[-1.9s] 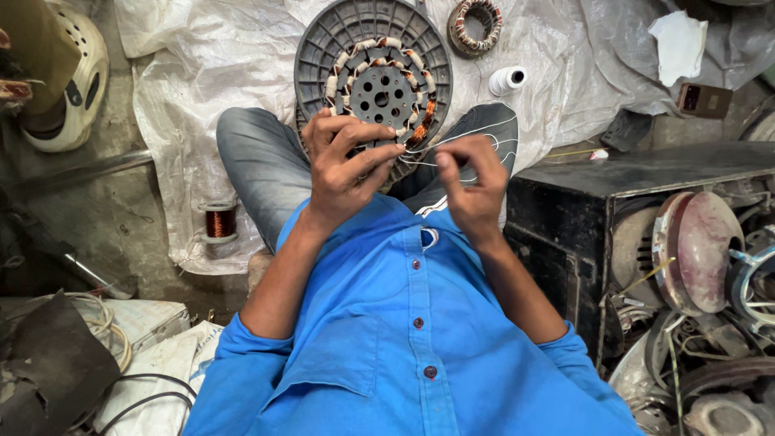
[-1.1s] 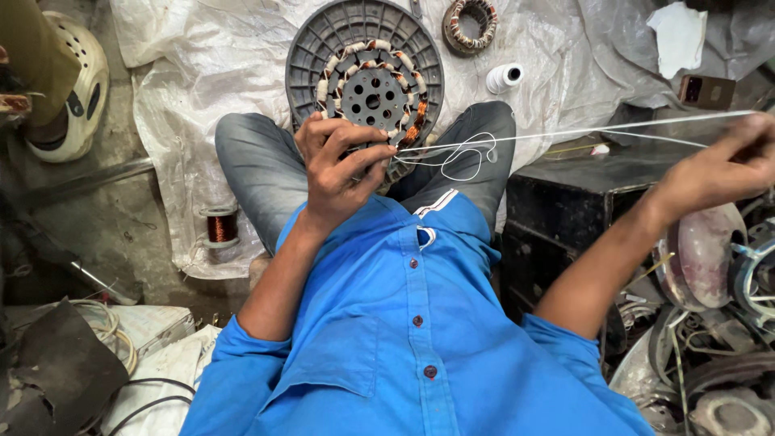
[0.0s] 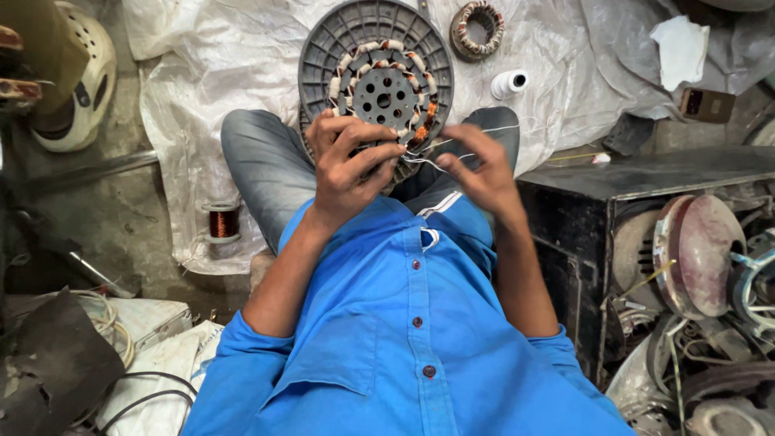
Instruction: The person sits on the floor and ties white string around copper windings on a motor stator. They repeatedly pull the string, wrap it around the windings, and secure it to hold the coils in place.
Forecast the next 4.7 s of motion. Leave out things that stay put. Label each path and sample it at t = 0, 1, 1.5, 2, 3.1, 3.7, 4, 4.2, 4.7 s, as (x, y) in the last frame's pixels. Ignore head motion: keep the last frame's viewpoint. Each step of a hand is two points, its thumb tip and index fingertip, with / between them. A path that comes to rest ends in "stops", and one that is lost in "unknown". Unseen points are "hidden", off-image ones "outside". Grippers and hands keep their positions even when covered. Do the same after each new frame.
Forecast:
white string: (426, 157) (492, 145) (408, 162) (506, 137) (437, 150) (404, 183) (391, 191) (390, 190) (392, 202)
right hand: (447, 157)/(450, 137) (690, 113)/(697, 115) (424, 166)/(434, 141) (667, 124)/(655, 130) (455, 164)/(466, 129) (411, 207)/(405, 194) (399, 230)/(391, 220) (402, 225)/(397, 216) (404, 214)/(402, 199)

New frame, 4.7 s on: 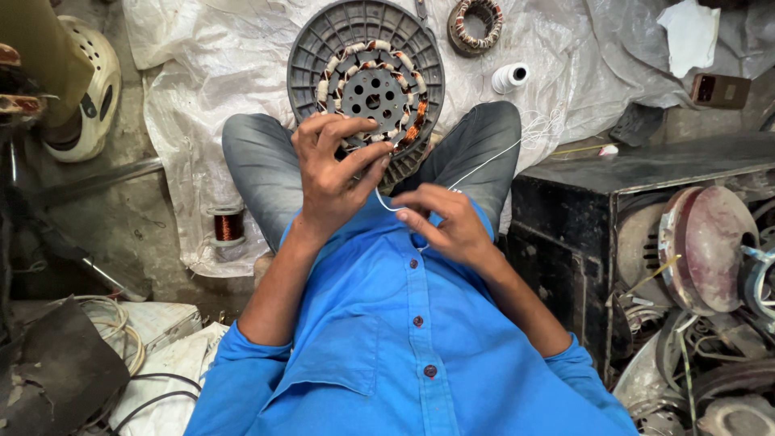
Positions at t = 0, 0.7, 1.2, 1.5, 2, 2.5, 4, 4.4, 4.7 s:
white string: (386, 203) (392, 166) (389, 162) (395, 168) (393, 165) (397, 176) (383, 191) stops
right hand: (399, 215)/(397, 200) (394, 153)/(395, 142) (398, 153)/(397, 140) (400, 154)/(400, 142) (397, 151)/(398, 140) (407, 201)/(406, 186) (376, 233)/(368, 220) stops

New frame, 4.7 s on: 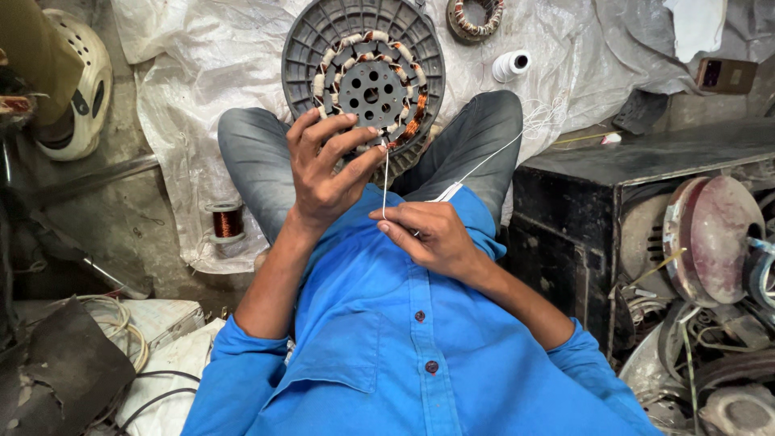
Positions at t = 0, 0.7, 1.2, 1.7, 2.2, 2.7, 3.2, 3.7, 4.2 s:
white string: (385, 188) (383, 193) (376, 205) (378, 185) (380, 187) (381, 188) (380, 188) (368, 193) (368, 189)
left hand: (383, 156)/(382, 152) (388, 148)/(381, 144) (394, 144)/(386, 143) (373, 154)/(370, 135) (386, 157)/(385, 147) (387, 155)/(383, 150) (388, 156)/(388, 147) (375, 168)/(377, 156) (376, 163)/(375, 151)
right hand: (382, 227)/(373, 215) (380, 227)/(371, 216) (377, 227)/(372, 215) (374, 230)/(364, 216) (375, 231)/(365, 217) (377, 230)/(364, 216) (375, 230)/(362, 215) (363, 235)/(348, 222) (361, 234)/(351, 222)

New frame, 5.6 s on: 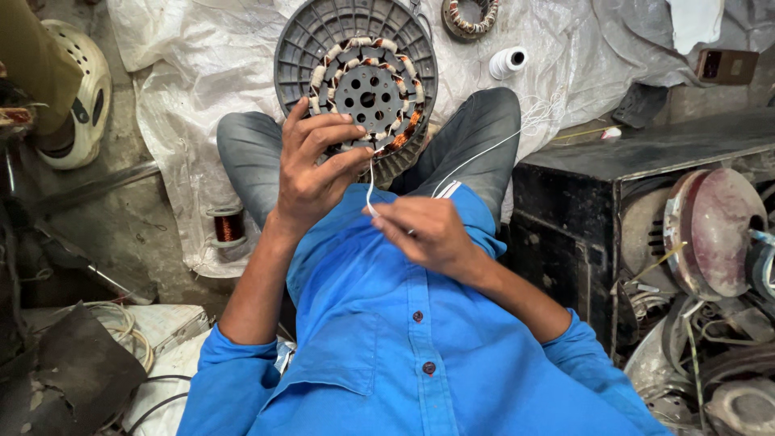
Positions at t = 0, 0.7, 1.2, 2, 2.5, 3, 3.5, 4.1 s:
white string: (369, 191) (381, 174) (377, 169) (380, 168) (379, 169) (390, 187) (374, 196) (370, 208)
left hand: (373, 165)/(368, 155) (374, 164)/(369, 155) (371, 161)/(368, 156) (374, 163)/(368, 158) (374, 166)/(369, 156) (370, 162)/(369, 154) (369, 157)/(372, 154) (384, 187)/(389, 179)
right hand: (374, 224)/(369, 207) (378, 154)/(383, 146) (379, 149)/(385, 145) (380, 152)/(386, 147) (380, 156)/(386, 149) (393, 232)/(386, 213) (381, 235)/(370, 219) (375, 266)/(370, 254)

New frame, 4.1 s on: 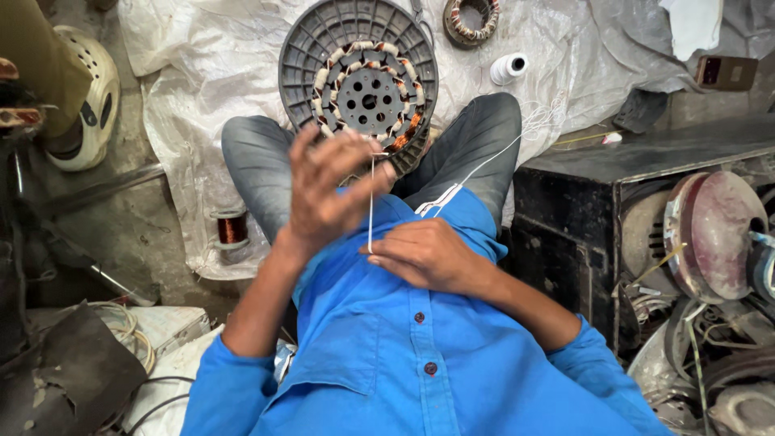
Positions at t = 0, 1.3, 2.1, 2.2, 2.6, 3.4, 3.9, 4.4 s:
white string: (371, 206) (358, 215) (322, 164) (395, 181) (269, 198) (269, 169) (286, 187) (274, 175)
left hand: (385, 185)/(390, 176) (286, 228)/(271, 205) (238, 215)/(204, 194) (345, 252)/(330, 205) (11, 250)/(43, 228) (120, 187)/(95, 171) (83, 225)/(121, 216) (387, 246)/(376, 230)
right hand: (375, 264)/(371, 252) (476, 182)/(484, 174) (442, 205)/(446, 192) (396, 234)/(395, 221) (465, 171)/(473, 159) (450, 163)/(456, 150) (460, 177)/(465, 166) (415, 233)/(416, 217)

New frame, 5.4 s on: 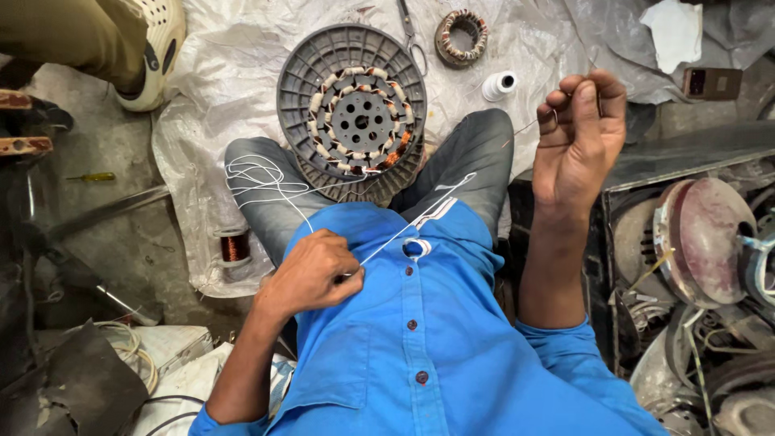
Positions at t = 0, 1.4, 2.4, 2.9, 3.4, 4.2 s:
white string: (279, 191) (267, 178) (264, 178) (264, 180) (314, 187) (346, 227)
thin copper wire needle: (569, 97) (394, 196) (377, 149) (373, 172) (371, 192) (368, 226)
left hand: (362, 278)/(348, 279) (374, 206)/(380, 205) (370, 194)/(361, 184) (373, 203)/(368, 195) (376, 231)/(382, 204) (365, 317)/(376, 324)
right hand: (591, 92)/(593, 77) (402, 187)/(408, 175) (386, 137)/(383, 127) (386, 149)/(384, 123) (357, 286)/(333, 281) (391, 258)/(382, 223)

